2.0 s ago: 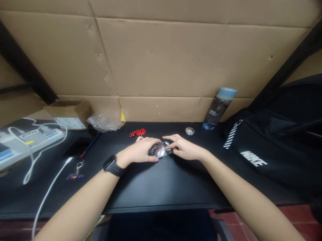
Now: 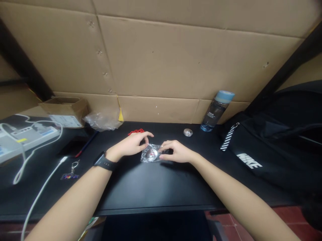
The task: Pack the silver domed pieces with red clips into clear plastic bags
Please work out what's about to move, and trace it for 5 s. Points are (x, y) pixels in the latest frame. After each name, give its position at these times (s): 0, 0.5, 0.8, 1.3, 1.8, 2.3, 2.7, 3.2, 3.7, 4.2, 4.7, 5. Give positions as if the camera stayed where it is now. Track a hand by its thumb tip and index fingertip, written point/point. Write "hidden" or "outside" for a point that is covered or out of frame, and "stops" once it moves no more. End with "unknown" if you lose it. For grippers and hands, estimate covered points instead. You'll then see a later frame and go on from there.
clear plastic bag with silver piece and red clip: (151, 154) (168, 144) (171, 141) (167, 147) (172, 142) (173, 141) (170, 141) (164, 145) (165, 145) (166, 147) (165, 144) (165, 143)
left hand: (148, 144)/(154, 138) (151, 144)/(158, 132) (151, 145)/(158, 137) (154, 148)/(160, 143) (160, 162)/(170, 152) (162, 160)/(170, 146) (162, 159)/(169, 146) (153, 146)/(155, 143) (155, 150)/(161, 146) (155, 152)/(161, 145) (156, 150)/(161, 142) (157, 150)/(161, 142)
right hand: (161, 160)/(157, 154) (169, 142)/(168, 146) (174, 139)/(169, 140) (171, 137)/(170, 140) (174, 140)/(183, 137) (174, 140)/(177, 133) (172, 142)/(171, 129) (169, 148)/(164, 145) (167, 148)/(160, 148) (166, 152)/(161, 147) (170, 155)/(159, 147) (172, 158)/(160, 151)

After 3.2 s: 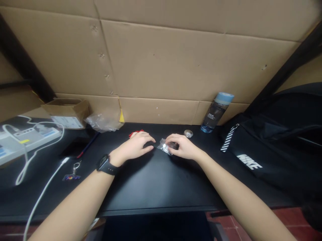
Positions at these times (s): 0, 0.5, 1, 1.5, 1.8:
left hand: (154, 147)/(156, 144) (156, 151)/(162, 147) (155, 153)/(161, 146) (157, 151)/(161, 143) (157, 151)/(161, 143)
right hand: (170, 149)/(165, 146) (168, 148)/(160, 149) (167, 153)/(161, 148) (171, 156)/(160, 148) (172, 159)/(161, 152)

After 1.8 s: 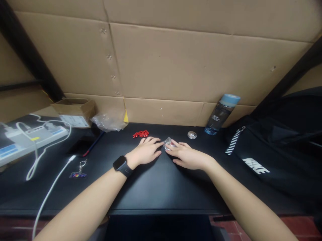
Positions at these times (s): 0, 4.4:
clear plastic bag with silver piece and red clip: (170, 145) (160, 125)
right hand: (176, 161)/(164, 153) (191, 135)/(190, 133)

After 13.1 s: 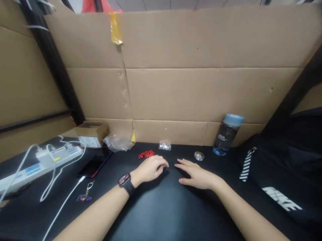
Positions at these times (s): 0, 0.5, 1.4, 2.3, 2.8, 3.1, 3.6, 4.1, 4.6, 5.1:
silver domed piece: (199, 155) (199, 155) (199, 155) (198, 155) (197, 155) (198, 155) (197, 154) (180, 167) stops
left hand: (164, 166)/(170, 167) (162, 172)/(172, 167) (163, 175)/(173, 168) (160, 199)/(169, 170) unknown
right hand: (179, 182)/(175, 165) (181, 184)/(176, 165) (180, 184)/(175, 164) (189, 166)/(186, 154) (199, 158)/(195, 153) (201, 158)/(196, 155) (199, 158)/(194, 153) (183, 173)/(177, 167) (183, 173)/(178, 167) (185, 173)/(179, 166)

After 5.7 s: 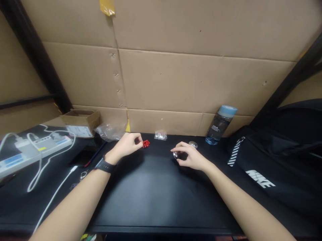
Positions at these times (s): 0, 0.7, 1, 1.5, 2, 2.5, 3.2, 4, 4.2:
silver domed piece: (176, 155) (170, 154) (170, 155) (170, 153) (170, 153) (169, 155) (169, 154) (167, 155) (166, 155)
small red clip: (142, 143) (162, 151) (163, 150) (165, 150) (167, 153) (169, 156) (168, 156) hidden hidden
left hand: (142, 143)/(141, 145) (162, 153)/(160, 153) (162, 151)/(164, 150) (165, 152)/(165, 151) (167, 152)/(167, 154) (166, 153)/(167, 154) (166, 154)/(167, 155) stops
right hand: (179, 160)/(171, 152) (171, 161)/(169, 150) (171, 161)/(168, 150) (171, 159)/(170, 148) (172, 158)/(171, 147) (172, 160)/(171, 148) (171, 161)/(170, 149) (169, 162)/(166, 148) (169, 162)/(165, 149)

